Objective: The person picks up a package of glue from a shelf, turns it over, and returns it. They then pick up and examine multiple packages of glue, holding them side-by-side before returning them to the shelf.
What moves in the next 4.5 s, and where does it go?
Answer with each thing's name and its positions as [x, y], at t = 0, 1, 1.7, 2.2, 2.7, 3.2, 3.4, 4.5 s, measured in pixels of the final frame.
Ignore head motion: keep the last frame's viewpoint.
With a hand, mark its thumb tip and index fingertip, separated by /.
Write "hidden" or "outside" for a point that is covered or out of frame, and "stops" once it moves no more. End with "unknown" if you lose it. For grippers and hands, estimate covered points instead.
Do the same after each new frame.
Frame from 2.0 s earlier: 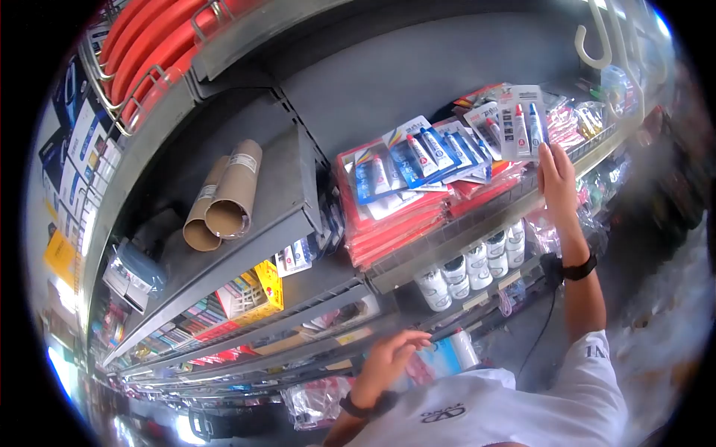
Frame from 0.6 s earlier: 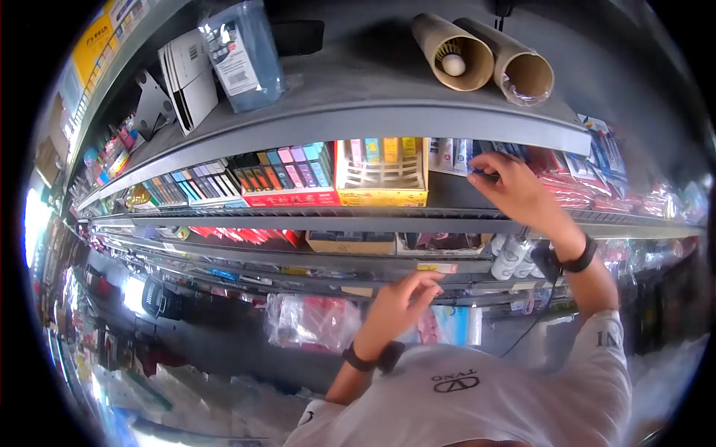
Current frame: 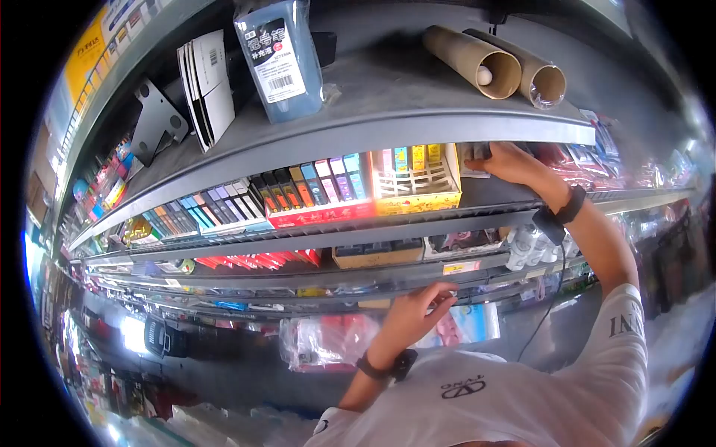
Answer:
white two-tube glue package marked 2.5: [474, 159] [530, 222] [527, 229] [540, 236] [534, 239] [535, 238] [539, 235] [525, 237]
left hand: [452, 302]/[454, 287] [539, 255]/[523, 233] [526, 242]/[528, 237] [537, 269]/[531, 248] [534, 273]/[527, 253] [532, 273]/[524, 250] [542, 275]/[531, 244] [522, 262]/[519, 255]
right hand: [471, 160]/[481, 136] [554, 260]/[550, 258] [565, 271]/[569, 261] [561, 262]/[547, 266] [558, 264]/[544, 269] [561, 262]/[551, 269] [556, 277]/[562, 276] [553, 268]/[548, 273]

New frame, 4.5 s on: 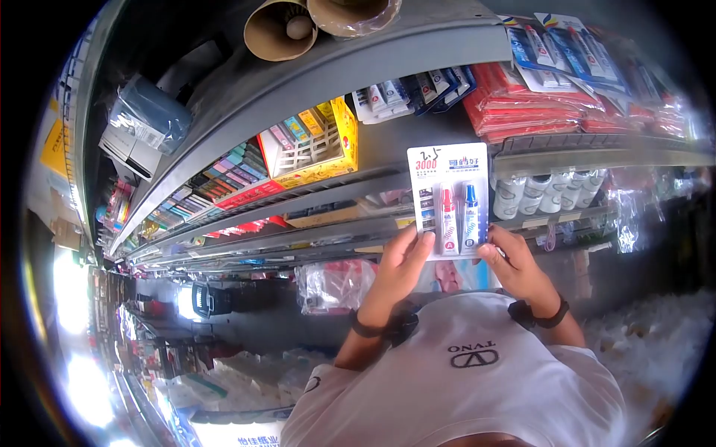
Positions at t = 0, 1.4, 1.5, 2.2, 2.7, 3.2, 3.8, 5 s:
white two-tube glue package marked 2.5: [450, 201] [470, 210] [492, 201] [644, 79] [632, 71] stops
blue two-tube glue package: [431, 87] [431, 87] [431, 87] [431, 87] [431, 87] hidden hidden [417, 181]
blue two-tube glue package: [460, 83] [460, 83] [460, 83] [460, 83] [460, 83] hidden hidden [477, 159]
left hand: [430, 238]/[438, 225] [472, 244]/[467, 223] [490, 239]/[485, 220] [522, 152]/[532, 137] [397, 180]/[399, 168] [360, 212]/[358, 204] [377, 224]/[375, 215] [429, 223]/[425, 203]
right hand: [479, 250]/[481, 251] [507, 259]/[517, 248] [526, 248]/[533, 232] [665, 100]/[662, 90] [657, 105]/[664, 94] [430, 108]/[395, 68] [439, 74]/[405, 61] [483, 194]/[488, 178]

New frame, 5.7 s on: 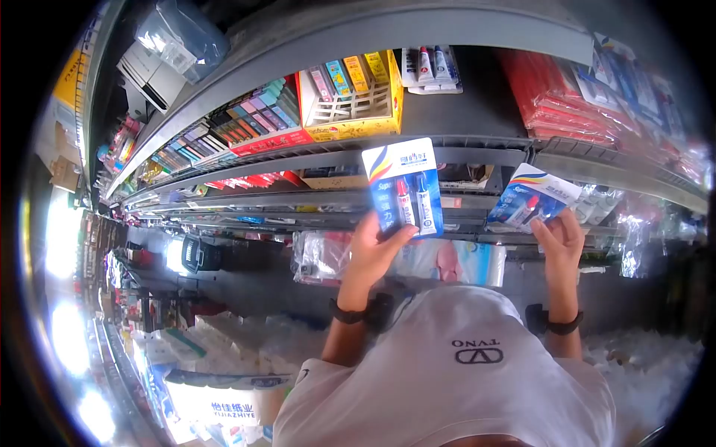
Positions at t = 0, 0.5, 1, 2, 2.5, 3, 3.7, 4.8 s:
blue two-tube glue package: [403, 190] [382, 227] [351, 234] [420, 216] [412, 221] [402, 218] [400, 222] [417, 223]
blue two-tube glue package: [534, 201] [555, 220] [567, 221] [556, 226] [551, 227] [550, 230] [551, 233] [571, 228]
left hand: [413, 228]/[406, 208] [371, 257]/[395, 205] [308, 276]/[393, 224] [372, 219]/[448, 208] [358, 220]/[439, 204] [355, 221]/[435, 207] [356, 218]/[438, 214] [367, 216]/[437, 214]
right hand: [536, 224]/[542, 203] [565, 226]/[552, 192] [584, 221]/[542, 206] [574, 227]/[537, 218] [571, 224]/[531, 216] [571, 227]/[531, 220] [570, 231]/[531, 224] [587, 229]/[545, 213]

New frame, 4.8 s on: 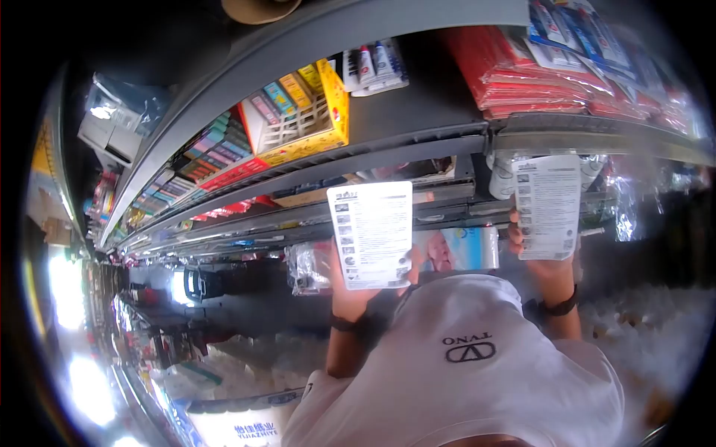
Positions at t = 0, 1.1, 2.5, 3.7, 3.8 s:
blue two-tube glue package: [373, 235] [386, 233] [409, 229] [405, 228] [404, 227]
blue two-tube glue package: [548, 207] [530, 217] [492, 225] stops
left hand: [327, 233]/[397, 219] [384, 254]/[388, 221] [416, 261]/[403, 225] stops
right hand: [566, 207]/[517, 196] [541, 210]/[502, 198] [511, 235]/[514, 221] [510, 232]/[506, 215] [511, 232]/[507, 215]

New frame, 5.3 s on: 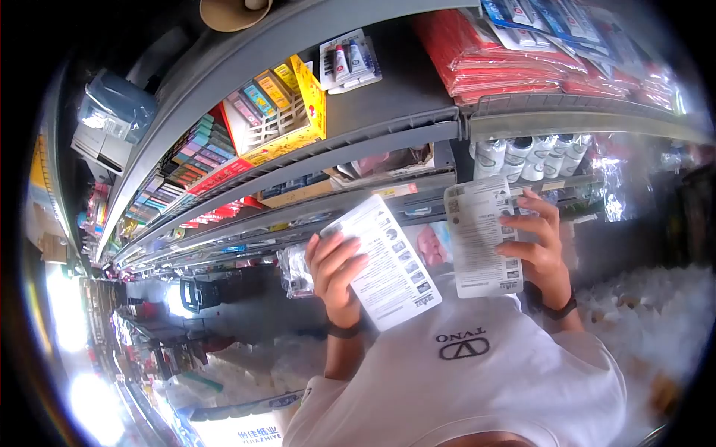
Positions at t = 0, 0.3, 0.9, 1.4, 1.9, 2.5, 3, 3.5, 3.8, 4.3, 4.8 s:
blue two-tube glue package: [380, 263] [354, 236] [390, 210] [399, 216] [356, 231] [359, 230] [356, 229] [353, 225] [357, 227] [393, 237] [493, 172]
blue two-tube glue package: [483, 237] [489, 228] [478, 219] [477, 206] [489, 226] [502, 193] [513, 195] [511, 191] [501, 188] [504, 199] [567, 188]
left hand: [373, 259]/[364, 261] [363, 241]/[353, 231] [396, 244]/[387, 218] [396, 243]/[390, 206] [301, 236]/[393, 213] [303, 225]/[383, 205] [309, 225]/[379, 206] [304, 224]/[377, 202] [306, 222]/[384, 205] [381, 224]/[397, 205] [472, 220]/[457, 138]
right hand: [504, 248]/[502, 247] [500, 235]/[506, 218] [502, 222]/[486, 197] [494, 218]/[487, 196] [497, 206]/[475, 198] [523, 182]/[471, 191] [534, 182]/[480, 189] [534, 177]/[478, 186] [518, 182]/[473, 185] [513, 192]/[482, 201] [580, 199]/[549, 176]

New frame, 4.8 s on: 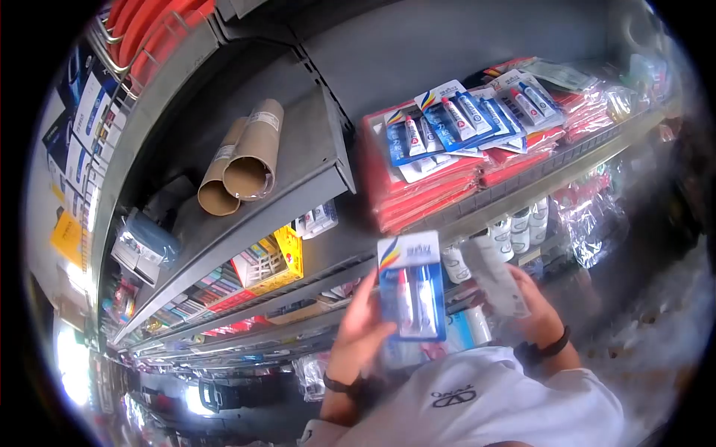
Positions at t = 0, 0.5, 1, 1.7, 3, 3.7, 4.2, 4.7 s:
blue two-tube glue package: [411, 287] [416, 137] [421, 126] [423, 129] hidden hidden hidden hidden
blue two-tube glue package: [493, 275] [522, 97] [477, 100] [474, 110] hidden hidden hidden hidden
left hand: [398, 325]/[379, 269] [443, 188]/[407, 133] [441, 150]/[402, 108] [441, 152]/[399, 123] [267, 385]/[261, 372] [295, 334]/[275, 317] [309, 338]/[292, 320] [311, 340]/[294, 322]
right hand: [504, 281]/[478, 269] [539, 113]/[540, 99] [485, 88]/[506, 86] [470, 126]/[485, 100] [302, 382]/[286, 374] [297, 236]/[309, 227] [313, 219]/[332, 209] [304, 225]/[319, 218]

